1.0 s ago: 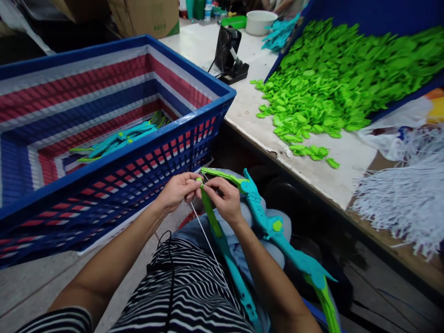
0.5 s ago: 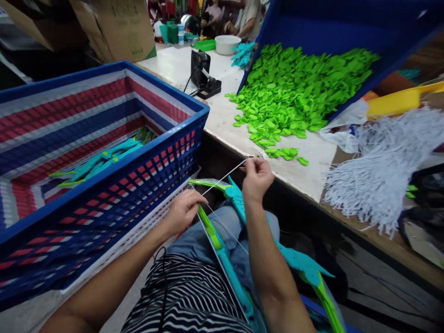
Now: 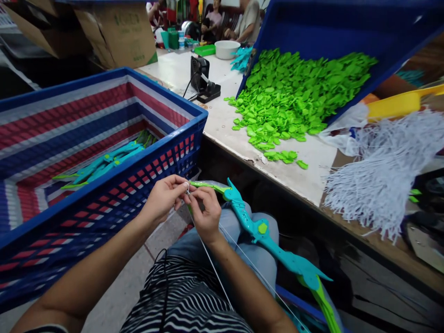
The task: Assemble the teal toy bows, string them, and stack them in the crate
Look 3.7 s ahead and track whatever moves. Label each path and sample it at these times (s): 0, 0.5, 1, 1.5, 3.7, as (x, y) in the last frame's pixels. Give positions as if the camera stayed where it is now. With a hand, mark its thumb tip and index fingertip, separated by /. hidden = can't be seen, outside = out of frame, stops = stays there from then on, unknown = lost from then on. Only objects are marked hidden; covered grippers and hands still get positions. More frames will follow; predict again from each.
teal toy bow: (262, 229) (262, 229) (262, 229) (262, 229) (73, 113)
teal toy bow: (232, 273) (234, 281) (232, 284) (227, 286) (94, 110)
white string: (212, 262) (222, 269) (218, 267) (196, 254) hidden
left hand: (191, 185)/(188, 186) (200, 189)/(194, 192) (198, 196)/(194, 196) (190, 203)/(190, 206) (55, 120)/(56, 108)
right hand: (192, 195)/(189, 196) (196, 190)/(189, 182) (198, 192)/(195, 196) (193, 200)/(190, 204) (216, 138)/(210, 131)

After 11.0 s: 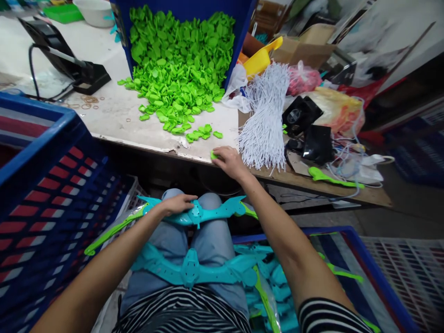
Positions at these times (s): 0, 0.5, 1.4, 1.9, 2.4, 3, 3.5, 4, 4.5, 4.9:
small green plastic cap: (214, 155) (194, 211) (198, 206) hidden hidden hidden hidden hidden (199, 211) (197, 215)
small green plastic cap: hidden (218, 135) (215, 132) (220, 146) (215, 148) (201, 212) (198, 217) (196, 218) hidden hidden
small green plastic cap: hidden hidden hidden (218, 134) (218, 134) (218, 134) (218, 134) (218, 134) (218, 134) (222, 144)
left hand: (195, 206)/(199, 198) (199, 203)/(198, 207) (201, 222)/(201, 206) (200, 213)/(195, 210) (203, 210)/(195, 208) (204, 198)/(192, 207) (204, 211)/(196, 211) (202, 213)/(196, 209) (193, 222)/(204, 216) (196, 264)/(191, 256)
right hand: (211, 159)/(209, 156) (194, 218)/(191, 212) (208, 136)/(207, 134) (219, 143)/(218, 146) (214, 149)/(211, 142) (200, 219)/(196, 211) (197, 221)/(195, 214) (194, 220)/(198, 200) (217, 136)/(217, 133) (224, 144)/(224, 146)

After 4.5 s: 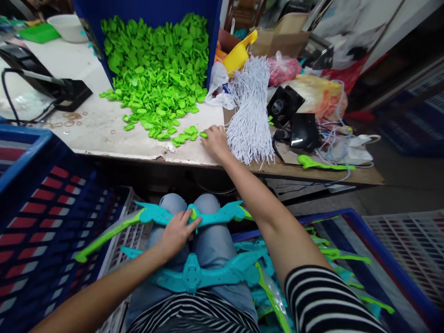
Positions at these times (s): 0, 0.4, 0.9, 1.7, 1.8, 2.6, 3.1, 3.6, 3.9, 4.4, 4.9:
teal toy bow: (192, 274) (193, 271) (191, 262) (188, 268) (188, 267) (188, 264) (194, 257) (196, 264) (195, 264) (190, 263) (190, 264)
small green plastic cap: (203, 135) (209, 145) (202, 168) (190, 264) (190, 264) (190, 260) (196, 253) hidden hidden hidden hidden
small green plastic cap: hidden hidden hidden hidden hidden hidden hidden (213, 144) (210, 149) (195, 252) (195, 269)
left hand: (188, 226)/(200, 218) (196, 268)/(192, 260) (198, 248)/(192, 252) (195, 255)/(191, 256) (195, 255)/(192, 255) (189, 240)/(189, 244) (189, 276)/(196, 243) (199, 266)/(194, 264) (200, 264)/(194, 262) (198, 250)/(192, 258) (196, 267)/(192, 258)
right hand: (203, 137)/(203, 134) (211, 144)/(211, 146) (201, 174)/(200, 167) (188, 272)/(189, 259) (187, 271)/(188, 249) (193, 146)/(196, 142) (188, 137)/(193, 133) (216, 138)/(219, 142) (214, 146)/(212, 145) (196, 263)/(193, 254) (191, 273)/(192, 257)

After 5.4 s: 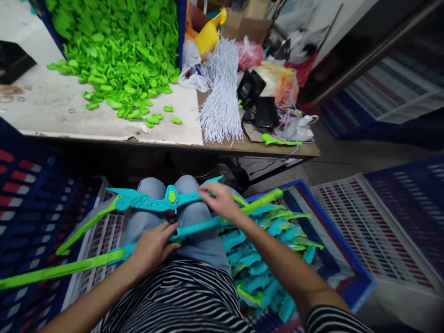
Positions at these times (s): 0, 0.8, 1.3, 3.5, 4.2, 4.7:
teal toy bow: (177, 235) (172, 233) (176, 238) (171, 245) stops
white string: hidden hidden (253, 184) (244, 261) (240, 215) (252, 211)
left hand: (175, 242)/(179, 228) (160, 249)/(181, 242) (213, 258)/(217, 252) unknown
right hand: (199, 192)/(196, 191) (235, 145)/(242, 144) (265, 232)/(267, 233) (276, 242)/(274, 244) (255, 212)/(253, 213) (255, 215)/(251, 216)

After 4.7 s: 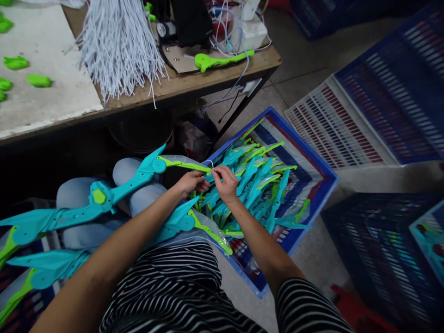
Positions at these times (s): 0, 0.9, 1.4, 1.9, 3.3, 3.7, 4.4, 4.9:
teal toy bow: (100, 199) (99, 197) (116, 193) (101, 194) (111, 196) (118, 195) (136, 189) (140, 188)
white string: (210, 166) (112, 202) (74, 244) (28, 248) outside (5, 247) outside outside
left hand: (207, 178)/(210, 176) outside outside/(34, 249) outside outside outside outside outside
right hand: (212, 170)/(209, 173) (207, 175)/(211, 159) (90, 212)/(78, 199) (75, 211)/(72, 202) outside outside outside outside

